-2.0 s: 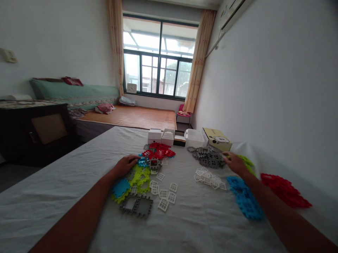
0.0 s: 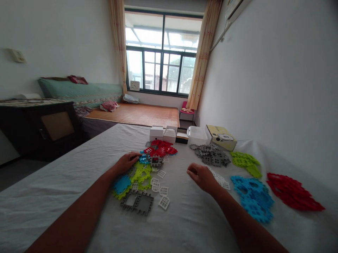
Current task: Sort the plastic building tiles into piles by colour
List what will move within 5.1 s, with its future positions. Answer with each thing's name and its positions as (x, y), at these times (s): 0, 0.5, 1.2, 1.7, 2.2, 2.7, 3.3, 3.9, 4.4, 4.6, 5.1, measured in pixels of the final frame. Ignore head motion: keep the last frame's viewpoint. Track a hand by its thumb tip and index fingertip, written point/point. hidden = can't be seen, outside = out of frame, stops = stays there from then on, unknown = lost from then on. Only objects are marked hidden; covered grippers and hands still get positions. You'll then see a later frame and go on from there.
white arched window tile: (164, 202) (164, 202) (164, 202) (168, 203) (180, 190) (190, 178) (190, 178) hidden hidden hidden hidden
white window tile: (156, 188) (156, 188) (156, 188) (156, 188) (156, 188) (156, 187) (161, 188) (176, 182) hidden hidden hidden
right hand: (189, 174)/(189, 175) (169, 198)/(159, 197) (188, 174)/(183, 174) (168, 211)/(162, 208) (181, 180)/(181, 180) (162, 212)/(154, 195) (165, 200)/(161, 194) (180, 181)/(176, 180) (163, 196)/(159, 179) (164, 200)/(159, 185) (167, 191)/(165, 187)

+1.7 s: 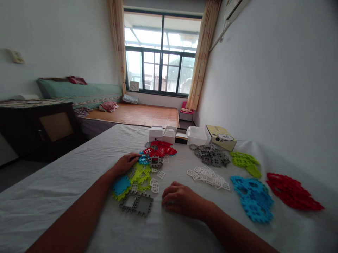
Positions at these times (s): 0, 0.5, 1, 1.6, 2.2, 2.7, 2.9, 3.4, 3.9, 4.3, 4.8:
white arched window tile: (168, 204) (180, 190) (190, 178) (190, 178) hidden hidden hidden hidden hidden hidden hidden
white window tile: (155, 188) (155, 188) (155, 188) (161, 188) (175, 183) hidden hidden hidden hidden hidden hidden
right hand: (168, 212)/(162, 209) (181, 180)/(181, 181) (162, 213)/(154, 196) (165, 201)/(161, 195) (180, 181)/(175, 181) (163, 197)/(159, 180) (164, 201)/(158, 185) (167, 192)/(164, 188) (172, 187)/(170, 185) (181, 175)/(178, 168) (161, 202)/(157, 189)

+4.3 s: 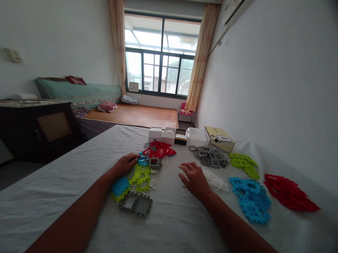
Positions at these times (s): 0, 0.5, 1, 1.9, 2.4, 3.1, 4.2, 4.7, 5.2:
solid grey square tile: (143, 206) (143, 206) (143, 206) (143, 206) (143, 206) (143, 206) (163, 185) (202, 158) hidden
grey tile with arched opening: (129, 203) (129, 203) (129, 203) (129, 203) (129, 203) (129, 203) (152, 183) (192, 156) (168, 189)
right hand: (180, 176)/(178, 169) (160, 203)/(157, 189) (160, 207)/(155, 190) (164, 193)/(161, 185) (164, 194)/(160, 187) (182, 179)/(176, 178) (173, 197)/(169, 193) (203, 159)/(202, 156) (187, 193)/(176, 192)

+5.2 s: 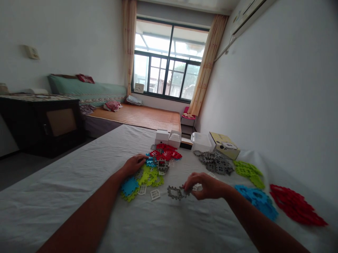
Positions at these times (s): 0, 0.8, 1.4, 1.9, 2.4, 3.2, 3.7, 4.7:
grey tile with arched opening: (177, 192) (175, 213) stops
left hand: (146, 161)/(149, 159) (146, 161)/(149, 159) (147, 161)/(150, 159) (146, 162)/(150, 159) (147, 160)/(150, 159) (167, 168)/(167, 166) (208, 179)/(202, 172) (248, 204)/(234, 182)
right hand: (197, 197)/(187, 196) (214, 158)/(213, 155) (212, 181)/(206, 176) (193, 185)/(191, 175) (175, 216)/(167, 200) (189, 198)/(184, 194) (185, 228)/(181, 224) (258, 202)/(251, 187)

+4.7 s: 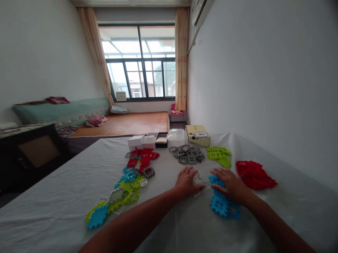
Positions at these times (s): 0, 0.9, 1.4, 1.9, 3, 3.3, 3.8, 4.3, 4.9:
grey tile with arched opening: (156, 212) (156, 212) hidden hidden (162, 203) (162, 203) (173, 173) hidden hidden
bunch of mostly red tiles: (143, 158) (143, 158) (146, 160) (143, 172) (147, 170) stops
left hand: (206, 188)/(198, 171) (91, 191)/(99, 184) (129, 156)/(130, 154) (126, 164)/(134, 161) (124, 173)/(128, 171) (125, 174)/(129, 173) (129, 166)/(132, 167) stops

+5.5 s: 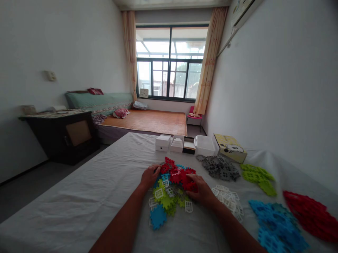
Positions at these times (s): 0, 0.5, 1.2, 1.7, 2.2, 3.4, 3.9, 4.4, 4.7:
solid blue square tile: (158, 216) (158, 216) (158, 216) (158, 216) (158, 216) (172, 198) (281, 186) (325, 202) (325, 205)
red tile: (189, 184) (192, 180) (289, 194) (293, 197) hidden hidden hidden hidden hidden
right hand: (188, 194)/(186, 177) (194, 180)/(194, 181) (288, 192)/(288, 189) (286, 200)/(289, 198) unknown

